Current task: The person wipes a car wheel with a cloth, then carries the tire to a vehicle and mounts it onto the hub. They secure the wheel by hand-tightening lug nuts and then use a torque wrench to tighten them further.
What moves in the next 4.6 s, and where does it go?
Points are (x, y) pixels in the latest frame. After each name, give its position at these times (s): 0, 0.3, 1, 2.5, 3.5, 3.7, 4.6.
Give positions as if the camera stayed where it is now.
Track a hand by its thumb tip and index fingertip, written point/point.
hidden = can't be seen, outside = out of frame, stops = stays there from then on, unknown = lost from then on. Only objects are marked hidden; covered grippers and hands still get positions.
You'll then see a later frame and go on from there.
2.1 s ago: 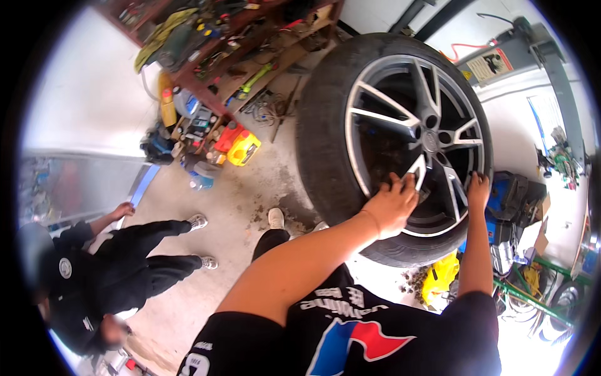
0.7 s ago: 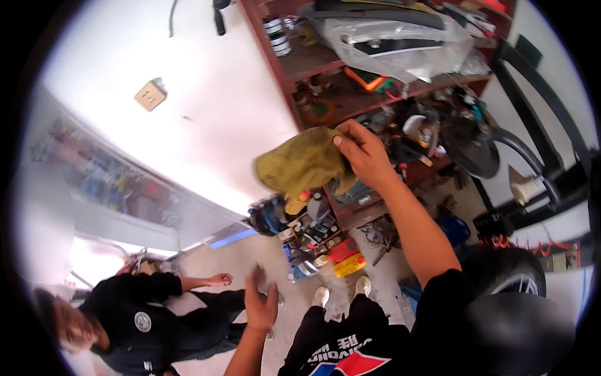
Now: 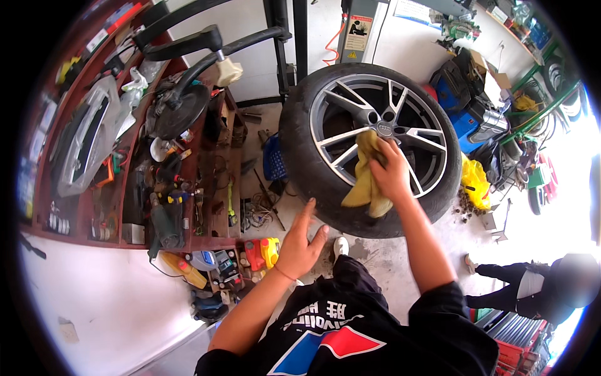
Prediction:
olive-yellow cloth: (368, 174) (329, 136) (374, 128) (338, 143) (321, 104) (322, 118) (350, 76)
left hand: (328, 229)/(312, 203) (320, 180)/(298, 166) (318, 175)/(295, 162) (297, 164)/(280, 152) (297, 162)/(277, 149) (299, 159)/(279, 148) (293, 162)/(274, 149)
right hand: (374, 159)/(376, 140) (325, 169)/(308, 155) (362, 142)/(358, 129) (330, 172)/(318, 156) (303, 106)/(306, 101) (305, 144)/(302, 137) (336, 77)/(334, 73)

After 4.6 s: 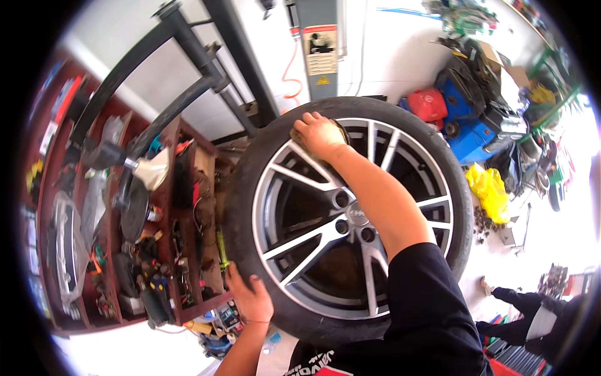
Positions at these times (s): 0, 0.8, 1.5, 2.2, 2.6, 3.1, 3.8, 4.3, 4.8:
olive-yellow cloth: (319, 135) (408, 146) (374, 178) (390, 189) (399, 132) (324, 181) (340, 191) (355, 199) (339, 202)
right hand: (303, 135)/(300, 128) (414, 112)/(416, 110) (378, 155)/(386, 150) (355, 196)/(363, 189) (375, 110)/(376, 105) (319, 162)/(327, 150) (327, 180)/(329, 170) (341, 184)/(347, 179) (328, 195)/(328, 191)

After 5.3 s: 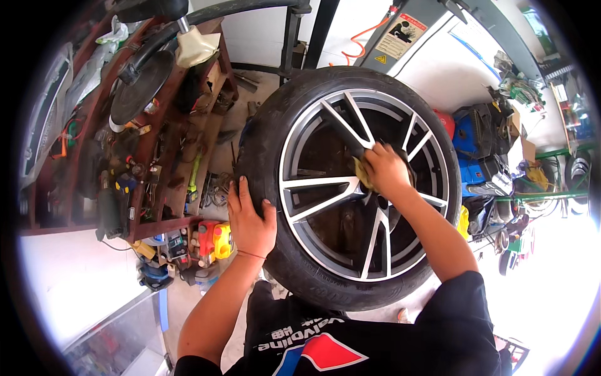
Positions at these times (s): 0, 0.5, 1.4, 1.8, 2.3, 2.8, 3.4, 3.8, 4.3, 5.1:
olive-yellow cloth: (374, 169) (386, 182) (316, 260) (302, 203) (351, 296) (361, 286) (385, 283) (388, 288) (387, 275) (415, 264)
left hand: (263, 202)/(241, 177) (260, 201)/(241, 176) (262, 190)/(248, 171) (262, 190)/(248, 171) (259, 191)/(243, 171) (251, 188)/(236, 167) (252, 190)/(237, 169) (247, 187)/(234, 167) (246, 184)/(231, 164) (252, 192)/(238, 170)
right hand: (366, 164)/(369, 161) (390, 181)/(393, 166) (319, 267)/(320, 253) (276, 200)/(281, 193) (349, 304)/(345, 286) (350, 274)/(353, 262) (384, 275)/(388, 266) (386, 274)/(390, 266) (347, 278)/(351, 272) (426, 237)/(429, 233)

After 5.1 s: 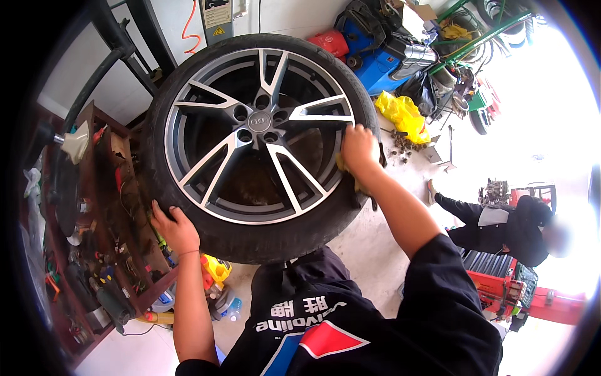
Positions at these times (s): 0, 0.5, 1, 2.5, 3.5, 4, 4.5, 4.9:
olive-yellow cloth: (359, 169) (353, 174) (356, 130) (312, 123) (341, 135) (310, 128) (252, 128) (271, 67)
left hand: (171, 208)/(153, 200) (171, 208)/(154, 200) (171, 213)/(154, 203) (168, 207)/(150, 204) (165, 217)/(150, 208) (167, 222)/(151, 211) stops
right hand: (349, 139)/(351, 134) (348, 145)/(352, 140) (353, 104)/(356, 102) (281, 120)/(279, 105) (335, 111)/(338, 103) (311, 127)/(312, 115) (254, 134)/(254, 128) (267, 71)/(282, 60)

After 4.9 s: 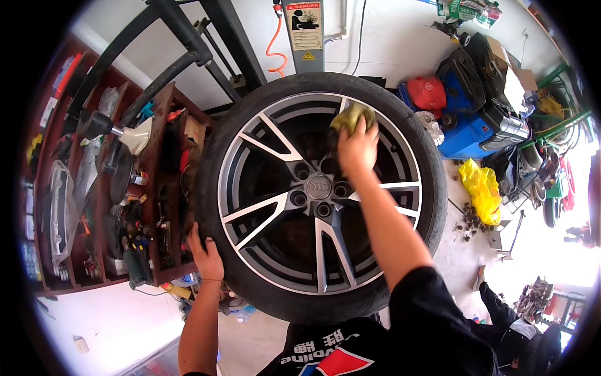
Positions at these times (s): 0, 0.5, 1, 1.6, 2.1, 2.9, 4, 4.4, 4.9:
olive-yellow cloth: (351, 122) (354, 122) (350, 173) (406, 150) (389, 149) (396, 149) (416, 164) (427, 178) (431, 187)
right hand: (345, 126)/(366, 116) (352, 121)/(372, 113) (355, 180)/(363, 166) (381, 152)/(385, 146) (384, 147)/(387, 135) (385, 145)/(384, 132) (413, 170)/(407, 162) (409, 174)/(410, 170) (412, 172)/(413, 168)

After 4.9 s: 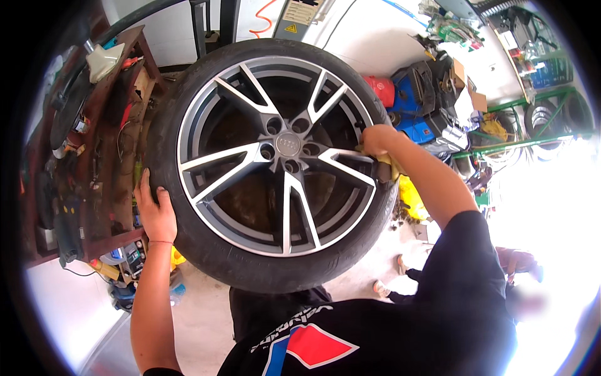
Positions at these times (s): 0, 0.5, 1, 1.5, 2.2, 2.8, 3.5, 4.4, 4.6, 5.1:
olive-yellow cloth: (383, 165) (390, 168) (393, 167) (388, 168) (351, 160) (369, 176) (377, 199) (395, 199) (389, 200) (367, 239)
right hand: (367, 149)/(367, 147) (361, 170)/(361, 164) (363, 163)/(362, 154) (362, 156)/(363, 148) (320, 169)/(314, 161) (340, 175)/(338, 167) (360, 208)/(364, 190) (364, 195)/(362, 189) (378, 194)/(375, 188) (343, 216)/(349, 214)

